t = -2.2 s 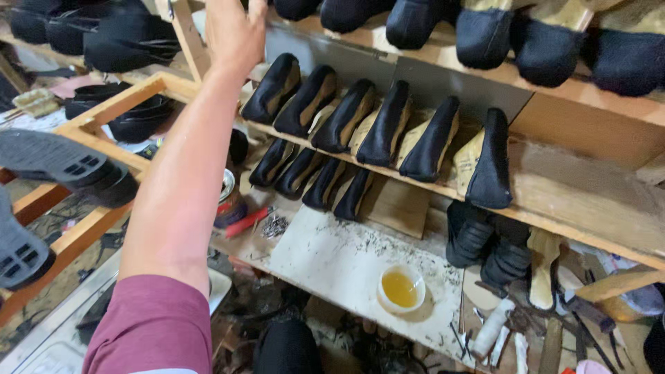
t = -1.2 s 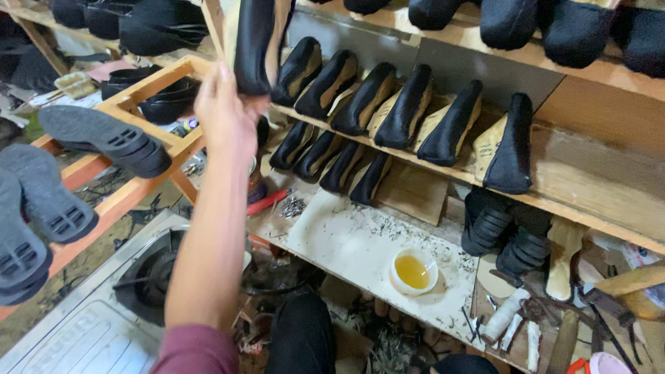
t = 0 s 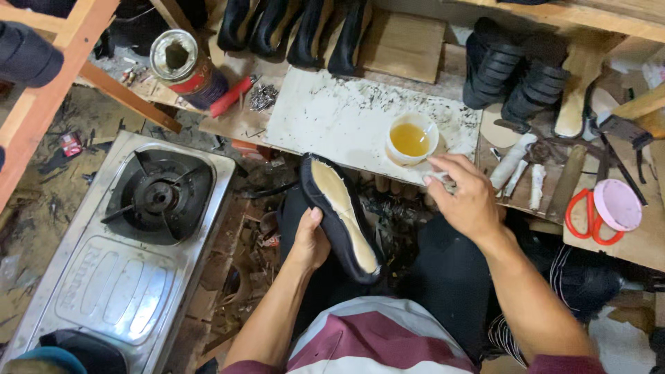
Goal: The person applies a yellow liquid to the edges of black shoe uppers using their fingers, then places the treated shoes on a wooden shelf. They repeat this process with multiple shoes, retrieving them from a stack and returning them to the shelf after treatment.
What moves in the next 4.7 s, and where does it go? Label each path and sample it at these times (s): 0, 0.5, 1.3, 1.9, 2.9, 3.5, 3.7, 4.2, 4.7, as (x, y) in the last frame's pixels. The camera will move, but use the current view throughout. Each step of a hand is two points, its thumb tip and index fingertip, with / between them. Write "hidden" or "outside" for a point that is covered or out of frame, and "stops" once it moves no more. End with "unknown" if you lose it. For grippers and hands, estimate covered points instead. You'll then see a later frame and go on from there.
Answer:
black shoe upper on a wooden last: (341, 216) (334, 225) (356, 217) (362, 224) (365, 229) (348, 218) (353, 221) (358, 227) (356, 227)
left hand: (315, 210)/(335, 195) (309, 208)/(329, 187) (339, 219)/(350, 175) (351, 228)/(360, 177) (350, 232)/(357, 184) (328, 229)/(331, 178) (337, 234)/(340, 182) (347, 236)/(350, 183) (346, 227)/(351, 178)
right hand: (429, 180)/(432, 160) (399, 165)/(414, 137) (409, 161)/(409, 167) (389, 188)/(378, 165) (391, 183)/(382, 167) (402, 157)/(413, 154) (400, 156)/(400, 157) (376, 186)/(364, 168) (373, 187)/(363, 174)

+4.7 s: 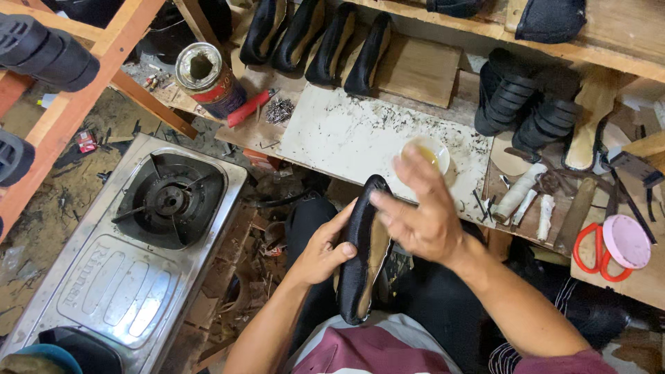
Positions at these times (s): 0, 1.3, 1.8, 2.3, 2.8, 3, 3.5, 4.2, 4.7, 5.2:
black shoe upper on a wooden last: (364, 249) (358, 253) (362, 256) (338, 231) (347, 246) (363, 249) (362, 250) (364, 250) (342, 224) (355, 226)
left hand: (355, 250)/(361, 200) (342, 240)/(353, 205) (350, 235)/(362, 205) (316, 214)/(343, 209) (328, 242)/(341, 210) (344, 244)/(359, 211) (352, 232)/(366, 209) (352, 237)/(366, 209) (314, 228)/(333, 204) (332, 231)/(340, 200)
right hand: (383, 211)/(375, 199) (413, 207)/(399, 196) (386, 226)/(374, 211) (399, 192)/(401, 170) (417, 172)/(424, 182) (428, 200)/(406, 195) (388, 229)/(375, 219) (390, 215)/(381, 203) (406, 182)/(418, 162) (406, 183)/(420, 170)

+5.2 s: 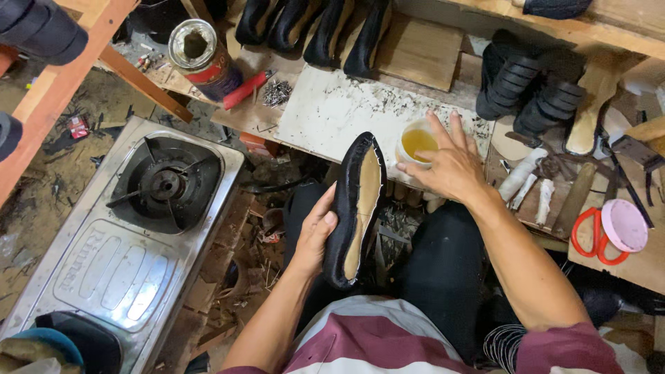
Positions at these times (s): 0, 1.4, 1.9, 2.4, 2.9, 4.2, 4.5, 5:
black shoe upper on a wooden last: (355, 210) (372, 199) (366, 200) (354, 196) (374, 181) (381, 202) (376, 205) (366, 197)
left hand: (332, 214)/(340, 183) (349, 207)/(354, 174) (340, 206)/(348, 178) (330, 204)/(338, 173) (351, 194)/(354, 161) (365, 198)/(380, 174) (358, 195)/(376, 179) (344, 191)/(365, 173)
right hand: (406, 167)/(420, 154) (376, 251)/(362, 236) (384, 227)/(372, 210) (407, 163)/(424, 153) (376, 259)/(362, 235) (373, 265)/(358, 250) (395, 236)/(384, 224) (420, 157)/(427, 153)

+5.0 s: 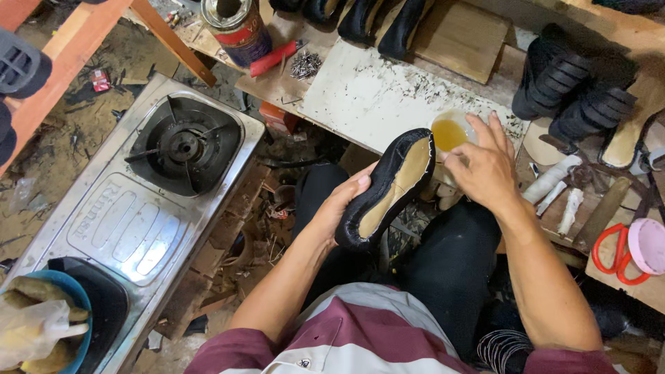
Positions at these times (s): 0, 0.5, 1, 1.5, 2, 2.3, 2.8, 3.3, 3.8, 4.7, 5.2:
black shoe upper on a wooden last: (388, 188) (393, 189) (392, 193) (393, 191) (398, 183) (407, 207) (363, 167) (353, 207) (363, 209) (380, 217) (374, 210)
left hand: (367, 178)/(389, 163) (376, 177)/(399, 164) (378, 178)/(400, 166) (378, 178)/(400, 164) (372, 193)/(384, 156) (379, 213)/(400, 177) (342, 189)/(351, 150) (316, 181)/(372, 182) (344, 195)/(372, 167) (362, 205)/(387, 174) (353, 195)/(382, 168)
right hand: (448, 153)/(455, 150) (376, 250)/(364, 229) (378, 251)/(367, 235) (382, 257)/(370, 242) (388, 254)/(380, 234) (415, 225)/(408, 205) (387, 267)/(430, 199) (430, 164)/(445, 140) (449, 168)/(442, 171) (422, 185)/(421, 165) (430, 177)/(432, 163)

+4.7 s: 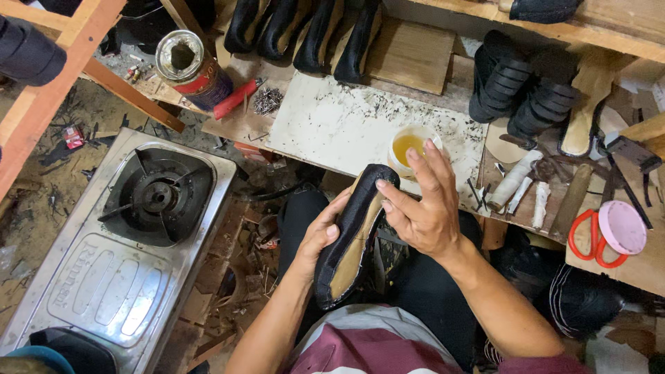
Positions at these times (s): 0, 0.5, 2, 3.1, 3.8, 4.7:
black shoe upper on a wooden last: (353, 236) (345, 230) (351, 228) (345, 223) (363, 226) (360, 223)
left hand: (332, 228)/(355, 193) (320, 220)/(350, 187) (327, 222)/(351, 184) (322, 211)/(337, 180) (340, 221)/(354, 182) (341, 217)/(352, 183)
right hand: (387, 199)/(382, 181) (395, 190)/(394, 177) (376, 201)/(367, 185) (393, 171)/(405, 153) (376, 220)/(369, 185) (378, 227)/(367, 210)

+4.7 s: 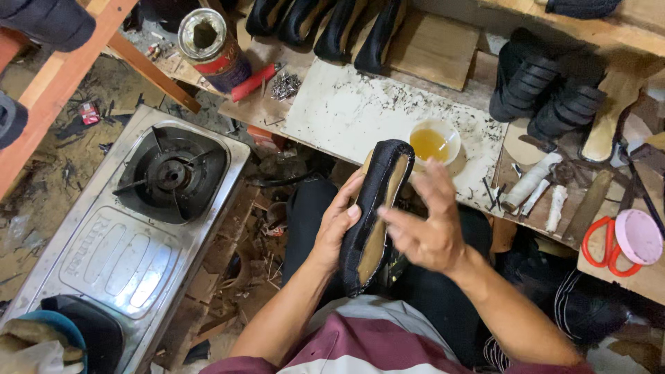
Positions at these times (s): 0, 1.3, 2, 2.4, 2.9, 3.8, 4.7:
black shoe upper on a wooden last: (374, 216) (355, 209) (375, 204) (379, 206) (376, 204) (360, 209) (370, 212)
left hand: (356, 208)/(368, 175) (322, 194)/(359, 177) (348, 195)/(361, 167) (354, 194)/(368, 167) (355, 191)/(368, 171) (333, 193)/(359, 177) (348, 194)/(374, 182)
right hand: (392, 220)/(382, 203) (410, 164)/(424, 143) (372, 244)/(361, 222) (378, 239)/(367, 220) (369, 260)/(359, 245) (426, 149)/(442, 155) (370, 256)/(357, 243)

